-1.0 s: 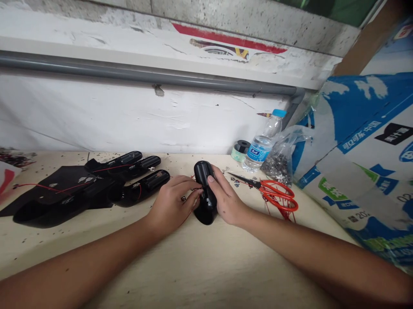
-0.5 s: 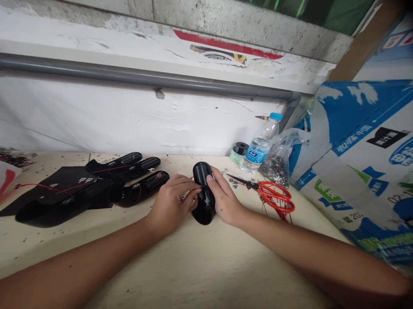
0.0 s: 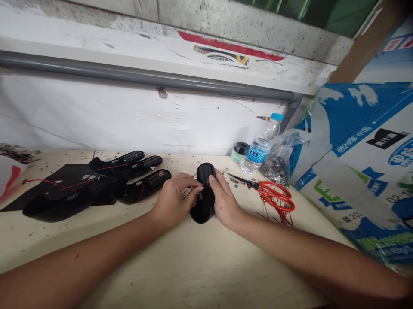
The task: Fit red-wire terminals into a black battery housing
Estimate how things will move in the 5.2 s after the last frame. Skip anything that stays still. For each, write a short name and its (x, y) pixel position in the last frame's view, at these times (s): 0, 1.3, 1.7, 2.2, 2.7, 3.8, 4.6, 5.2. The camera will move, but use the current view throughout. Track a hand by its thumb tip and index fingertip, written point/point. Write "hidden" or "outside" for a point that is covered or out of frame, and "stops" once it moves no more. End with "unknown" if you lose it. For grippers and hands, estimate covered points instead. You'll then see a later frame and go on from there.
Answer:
black battery housing: (204, 193) (206, 194) (205, 194) (212, 185) (210, 189) (210, 191) (207, 197) (206, 196)
left hand: (201, 186)/(204, 189) (199, 193)/(202, 194) (201, 192)/(200, 195) (195, 173)/(194, 171) (203, 182)/(204, 178) (204, 183)/(202, 184) (204, 189)/(200, 187) (205, 188)/(198, 188)
right hand: (210, 175)/(205, 169) (212, 183)/(202, 175) (208, 187)/(203, 176) (215, 170)/(205, 175) (207, 183)/(207, 174) (208, 185)/(205, 172) (203, 190)/(202, 180) (202, 189)/(201, 181)

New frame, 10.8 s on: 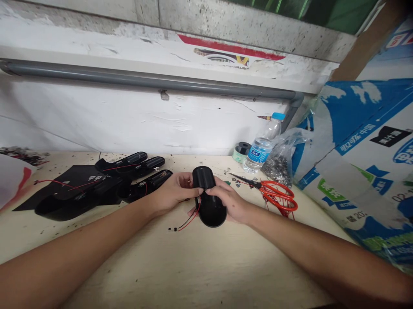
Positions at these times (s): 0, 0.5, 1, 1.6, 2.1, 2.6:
black battery housing: (208, 197) (208, 196) (209, 196) (210, 186) (210, 185) (210, 183)
left hand: (204, 191)/(205, 186) (205, 191)/(205, 188) (206, 192)/(203, 190) (200, 182)/(199, 174) (206, 184)/(207, 181) (204, 181)/(206, 177)
right hand: (205, 191)/(204, 184) (208, 186)/(205, 181) (205, 191)/(204, 183) (212, 177)/(212, 174) unknown

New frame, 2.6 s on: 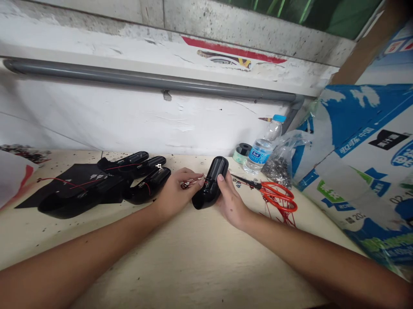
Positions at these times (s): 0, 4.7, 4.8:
left hand: (205, 181)/(207, 177) (203, 197)/(216, 181) (204, 196)/(216, 178)

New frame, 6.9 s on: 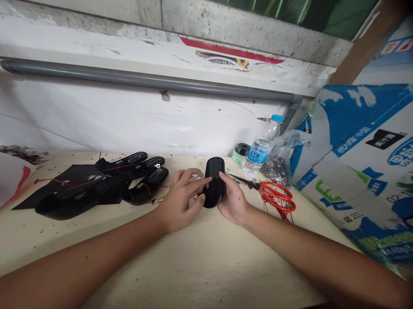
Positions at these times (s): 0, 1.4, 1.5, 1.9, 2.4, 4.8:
black battery housing: (214, 182) (213, 184) (213, 184) (213, 186) (213, 187) (327, 258)
left hand: (202, 195)/(214, 179) (201, 192)/(214, 178) (201, 192)/(214, 178) (204, 193)/(213, 185) (204, 193)/(213, 187) (195, 194)/(206, 183)
right hand: (219, 172)/(214, 171) (219, 171)/(214, 172) (219, 170)/(214, 172) (218, 171)/(211, 172) (215, 172)/(211, 173) (310, 242)/(301, 222)

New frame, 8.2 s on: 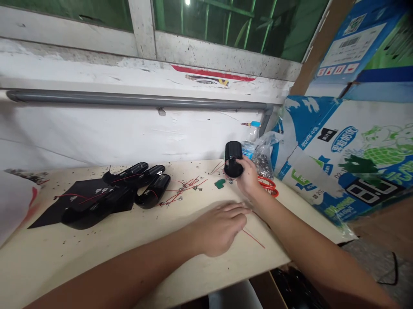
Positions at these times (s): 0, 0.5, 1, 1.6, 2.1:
black battery housing: hidden (229, 162) (234, 162) (218, 177) (214, 180)
thin red wire with terminal: (252, 237) (253, 232) (225, 201) (196, 165) (203, 168)
left hand: (238, 232)/(247, 231) (242, 226)/(243, 227) (213, 205)/(216, 201) (193, 165)/(193, 164) (194, 174)/(200, 169)

